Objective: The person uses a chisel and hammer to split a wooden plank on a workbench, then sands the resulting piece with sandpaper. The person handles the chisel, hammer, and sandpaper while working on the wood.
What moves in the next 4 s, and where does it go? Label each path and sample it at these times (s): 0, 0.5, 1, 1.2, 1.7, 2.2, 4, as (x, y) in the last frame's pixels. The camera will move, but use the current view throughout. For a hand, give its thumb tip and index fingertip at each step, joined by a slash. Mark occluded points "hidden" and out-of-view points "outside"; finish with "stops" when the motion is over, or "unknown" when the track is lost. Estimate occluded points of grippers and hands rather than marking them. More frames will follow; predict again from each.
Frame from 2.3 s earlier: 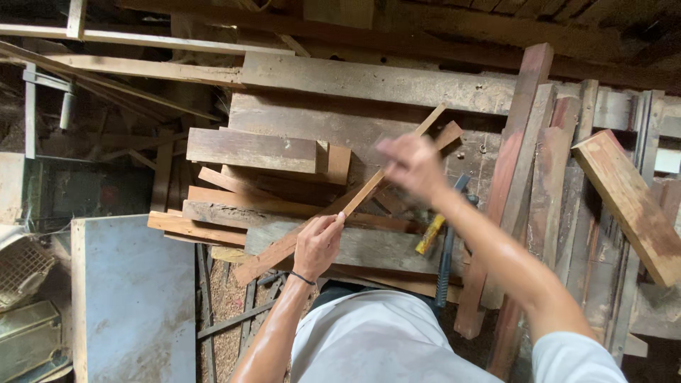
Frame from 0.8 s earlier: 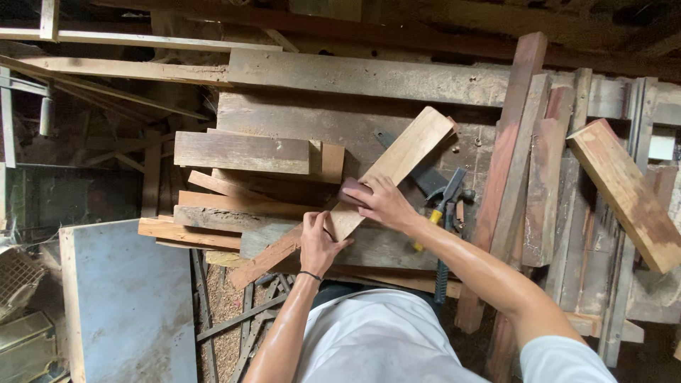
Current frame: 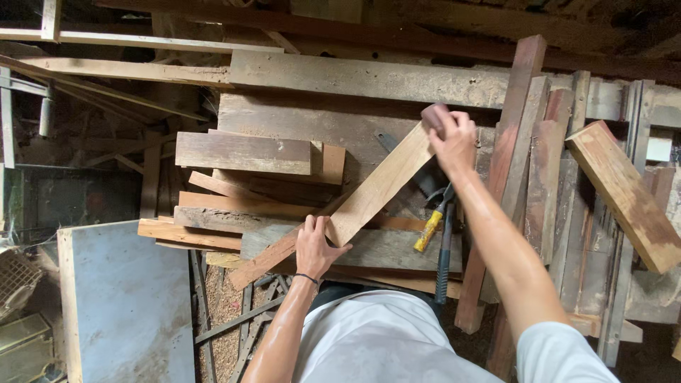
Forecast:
light wooden plank: (388, 178) (386, 178) (385, 173) (380, 177) (377, 177) (382, 179) (364, 168)
reddish-brown sandpaper block: (434, 117) (441, 118) (330, 222) (398, 152) (370, 179) (340, 206) (360, 160)
left hand: (348, 246)/(326, 219) (349, 245)/(326, 216) (342, 238)/(317, 209) (345, 240)/(313, 208) (339, 241)/(309, 213) (340, 242)/(315, 215) (326, 226)/(324, 214)
right hand: (427, 134)/(431, 115) (431, 135)/(430, 116) (346, 231)/(334, 213) (390, 168)/(390, 155) (376, 187)/(366, 175) (350, 216)/(338, 200) (358, 174)/(353, 166)

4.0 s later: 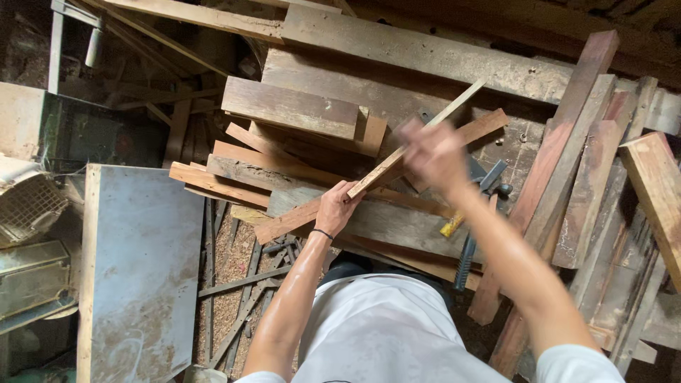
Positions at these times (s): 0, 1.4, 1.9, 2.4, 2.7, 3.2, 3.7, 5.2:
light wooden plank: (410, 144) (414, 147) (418, 148) (409, 154) (410, 163) (408, 165) (403, 164) (403, 147)
reddish-brown sandpaper block: (411, 132) (435, 118) (379, 173) (397, 154) (396, 159) (369, 180) (439, 118) (380, 173)
left hand: (361, 195)/(361, 183) (365, 201)/(363, 187) (368, 208)/(367, 197) (366, 206)/(365, 210) (362, 211)/(362, 220) (357, 209)/(354, 219) (355, 205)/(354, 215) (344, 193)/(345, 205)
right hand: (405, 146)/(402, 137) (428, 137)/(430, 118) (388, 183)/(383, 172) (404, 172)/(401, 151) (401, 171)/(392, 156) (379, 185)/(369, 168) (432, 137)/(431, 118) (390, 184)/(391, 163)

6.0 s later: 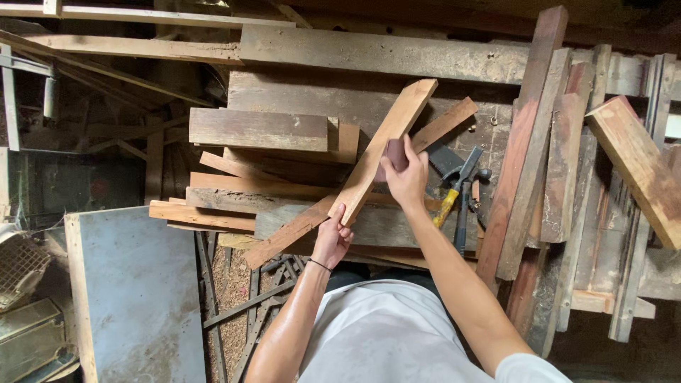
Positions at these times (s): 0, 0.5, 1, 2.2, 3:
reddish-brown sandpaper block: (395, 154) (390, 157) (413, 117) (414, 99) (374, 159)
right hand: (385, 160)/(410, 136) (382, 159)/(409, 133) (401, 122)/(429, 98) (400, 107)/(430, 73) (372, 161)/(392, 135)

